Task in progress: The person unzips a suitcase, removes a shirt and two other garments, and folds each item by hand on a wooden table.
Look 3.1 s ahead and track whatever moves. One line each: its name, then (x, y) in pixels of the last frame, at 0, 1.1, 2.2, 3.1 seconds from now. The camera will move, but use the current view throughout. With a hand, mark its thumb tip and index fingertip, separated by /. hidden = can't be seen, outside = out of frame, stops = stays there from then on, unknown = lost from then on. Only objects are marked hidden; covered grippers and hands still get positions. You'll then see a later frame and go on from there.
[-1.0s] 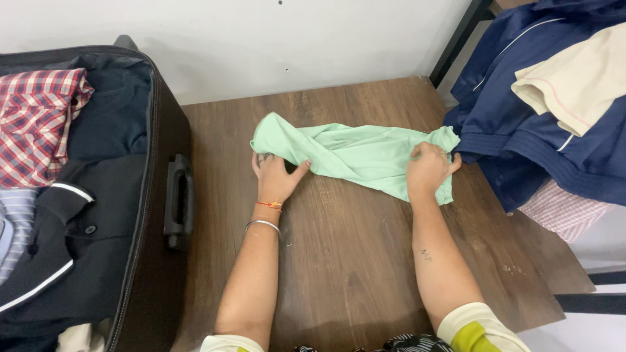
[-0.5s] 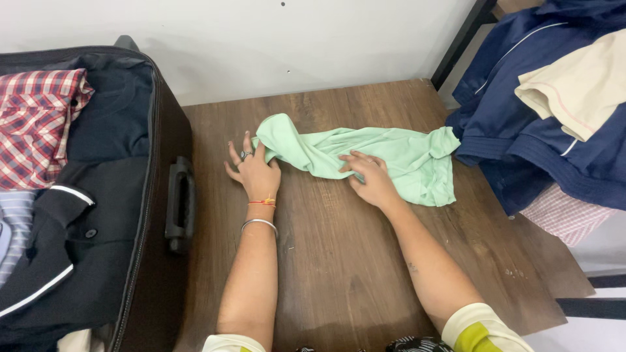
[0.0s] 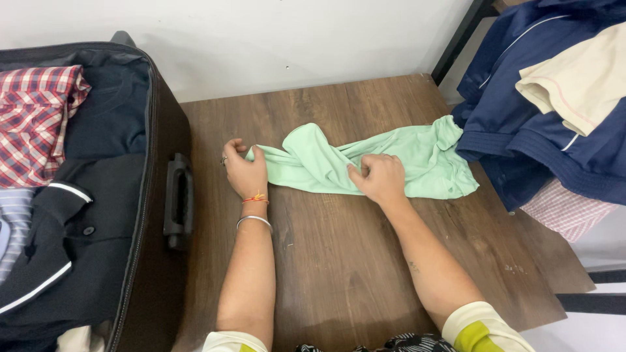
mint green garment: (357, 164) (329, 161) (308, 160) (325, 172)
left hand: (257, 146)/(242, 141) (254, 135)/(274, 127) (270, 153)/(260, 131) (317, 182)/(327, 160)
right hand: (352, 170)/(365, 173) (340, 172)/(365, 171) (314, 200)/(317, 194) (374, 151)/(382, 142)

